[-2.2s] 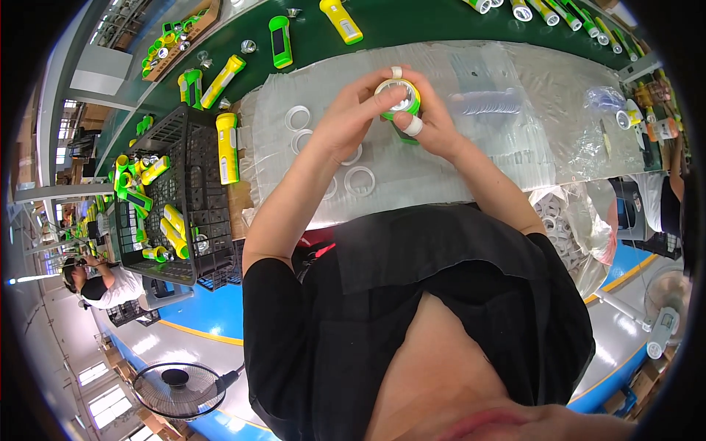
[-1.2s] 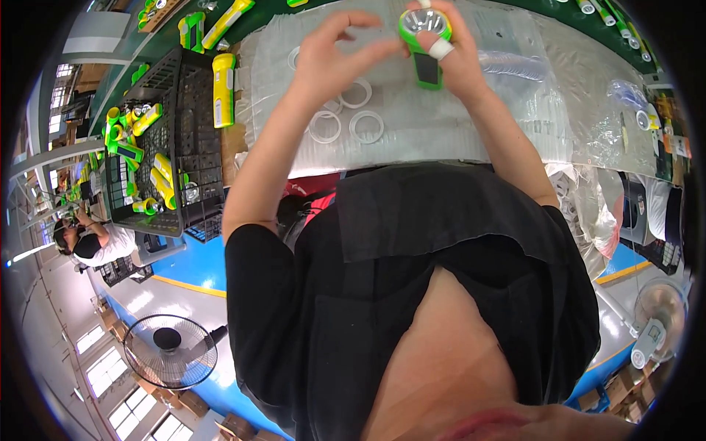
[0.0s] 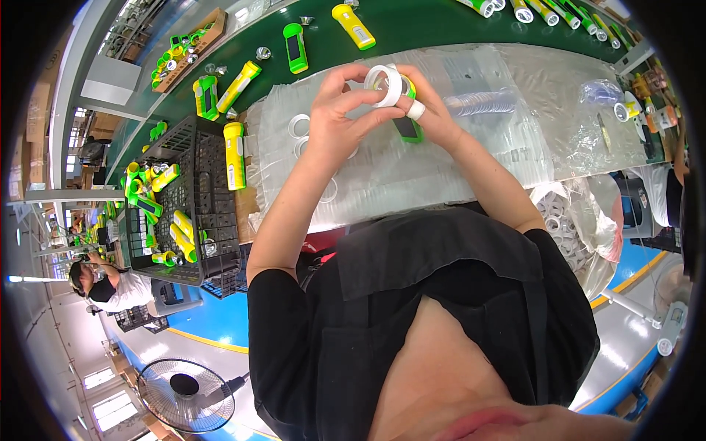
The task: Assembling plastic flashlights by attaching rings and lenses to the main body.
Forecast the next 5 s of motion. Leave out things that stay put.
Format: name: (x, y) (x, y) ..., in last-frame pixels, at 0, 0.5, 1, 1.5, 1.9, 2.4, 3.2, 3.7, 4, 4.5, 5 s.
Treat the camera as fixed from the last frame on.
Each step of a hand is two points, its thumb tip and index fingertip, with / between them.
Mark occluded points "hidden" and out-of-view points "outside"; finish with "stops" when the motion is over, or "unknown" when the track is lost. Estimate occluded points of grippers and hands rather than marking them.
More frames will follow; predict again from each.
green and yellow flashlight: (406, 112) (406, 113) (408, 116) (409, 120) (409, 117) (413, 121) (411, 112) (402, 146) (364, 66) (356, 1) (372, 21)
green and yellow flashlight: (354, 26) (354, 26) (354, 26) (354, 26) (354, 26) (354, 26) (354, 26) (354, 26) (354, 26) (431, 4) (451, 82)
white plastic ring: (383, 86) (383, 88) (401, 87) (408, 89) (405, 83) (409, 83) (411, 68) (377, 93) (327, 41) (344, 10) (364, 27)
left hand: (393, 112)/(387, 94) (394, 114)/(387, 93) (408, 113)/(405, 91) (427, 117)/(414, 92) (430, 105)/(416, 83) (440, 98)/(423, 73) (432, 93)/(417, 70) (421, 102)/(400, 77) (350, 38)/(344, 26) (360, 13)/(345, 0) (407, 46)/(410, 47)
right hand: (393, 95)/(384, 69) (395, 100)/(387, 75) (425, 99)/(418, 66) (431, 103)/(419, 81) (425, 91)/(427, 70) (419, 90)/(431, 62) (417, 76)/(435, 54) (402, 182)/(395, 164) (377, 49)/(380, 60) (408, 3)/outside (428, 88)/(443, 58)

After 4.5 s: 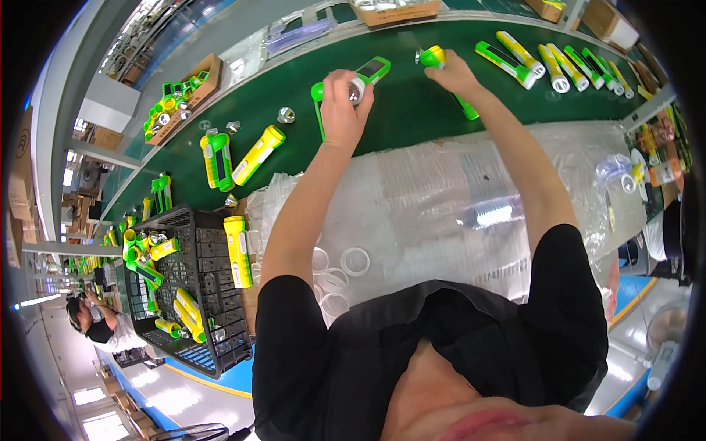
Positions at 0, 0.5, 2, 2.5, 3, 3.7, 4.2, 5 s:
green and yellow flashlight: (367, 77) (390, 122) stops
green and yellow flashlight: (450, 82) (475, 225) (464, 304) (444, 324) (443, 324) (478, 305) (488, 302) (414, 263)
white plastic ring: (354, 92) (406, 130) stops
white plastic ring: (355, 261) (355, 261) (355, 261) (355, 261) (355, 261) (355, 261) (355, 261) (372, 257)
left hand: (370, 89)/(354, 74) (432, 172)/(428, 148) (430, 250)/(427, 234) (431, 280)/(435, 271) (417, 246)/(423, 213) (471, 261)/(487, 225) (463, 235)/(469, 205) (375, 251)/(362, 221)
right hand: (421, 70)/(439, 59) (449, 218)/(466, 172) (481, 239)/(453, 263) (454, 268)/(427, 293) (442, 291)/(417, 280) (485, 255)/(467, 240) (495, 264)/(474, 241) (399, 240)/(390, 214)

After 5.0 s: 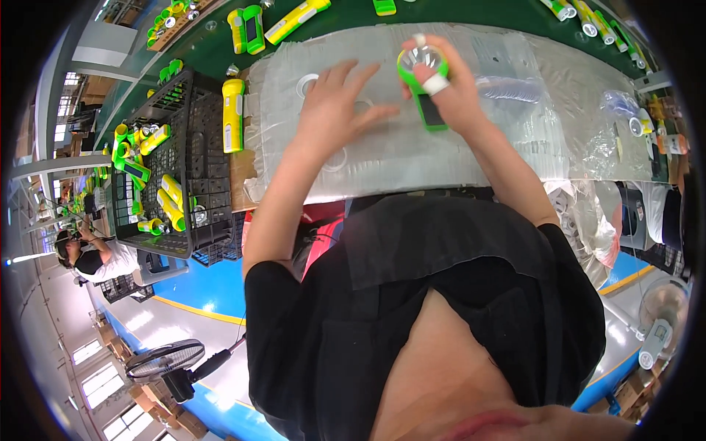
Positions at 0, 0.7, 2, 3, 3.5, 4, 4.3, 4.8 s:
green and yellow flashlight: (426, 90) (429, 94) (446, 112) (405, 121) outside outside stops
green and yellow flashlight: (384, 7) (384, 7) (384, 7) (384, 7) outside (460, 21) (459, 130) (497, 154)
white plastic ring: (377, 88) (410, 56) (458, 59) (400, 87) outside outside stops
left hand: (383, 84)/(373, 43) (410, 89)/(409, 61) (465, 86)/(456, 59) (421, 129)/(431, 97) outside outside/(442, 14) (441, 70)/(453, 60) (479, 92)/(472, 59)
right hand: (410, 68)/(401, 48) (408, 75)/(397, 47) (454, 78)/(475, 46) (432, 172)/(383, 135) outside (434, 28)/outside (436, 102)/(434, 76) (508, 114)/(487, 99)

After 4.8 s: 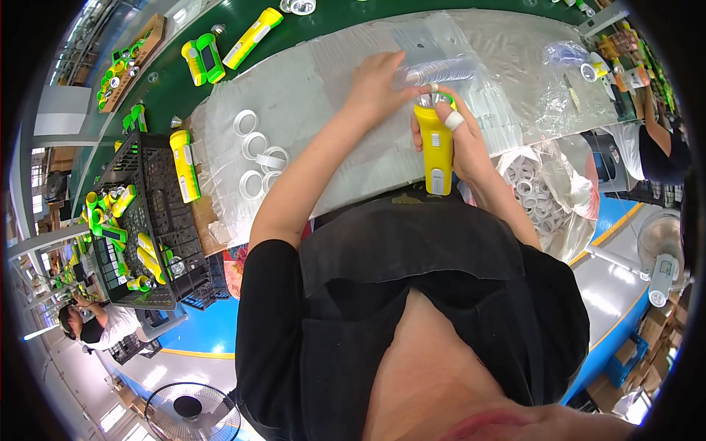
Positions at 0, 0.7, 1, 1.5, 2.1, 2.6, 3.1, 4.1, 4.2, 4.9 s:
green and yellow flashlight: (436, 143) (388, 140) (351, 98) (352, 91) (365, 94) (371, 95) (372, 93) (375, 95) (372, 95) (368, 177)
white plastic ring: (246, 122) (246, 122) (246, 122) (301, 54) (358, 54) (366, 45) (370, 39) (370, 46) (367, 48) (317, 174)
left hand: (414, 84)/(400, 53) (352, 111)/(370, 86) (295, 81)/(282, 52) (312, 76)/(298, 59) (368, 91)/(356, 58) (382, 76)/(366, 52) (384, 73)/(371, 50) (387, 75)/(372, 49) (385, 72)/(369, 45) (334, 181)/(328, 86)
right hand: (440, 99)/(418, 89) (359, 106)/(344, 100) (331, 71)/(313, 62) (325, 70)/(316, 53) (371, 68)/(351, 34) (362, 72)/(383, 32) (373, 58)/(399, 31) (372, 57)/(373, 23) (363, 66)/(351, 26) (374, 201)/(328, 185)

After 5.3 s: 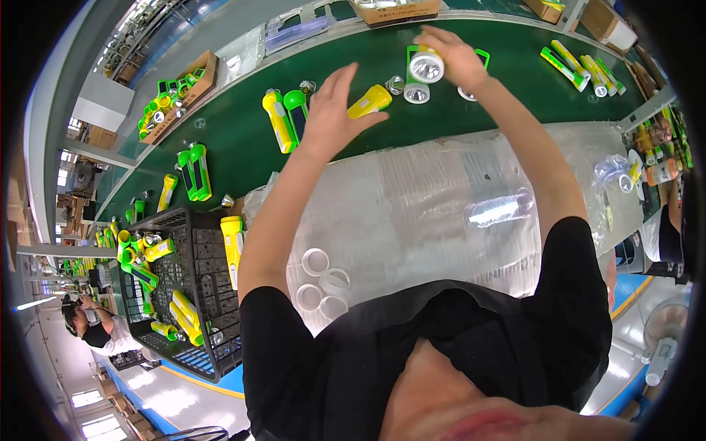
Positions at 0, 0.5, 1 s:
green and yellow flashlight: (426, 60) (446, 72) (446, 72)
green and yellow flashlight: (366, 106) (401, 148) (444, 316)
white plastic ring: (426, 67) (448, 86) (448, 86)
left hand: (379, 118)/(356, 68) (403, 169)/(386, 140) (442, 247)/(449, 237)
right hand: (426, 62)/(413, 42) (406, 139)/(414, 129) (437, 314)/(421, 278)

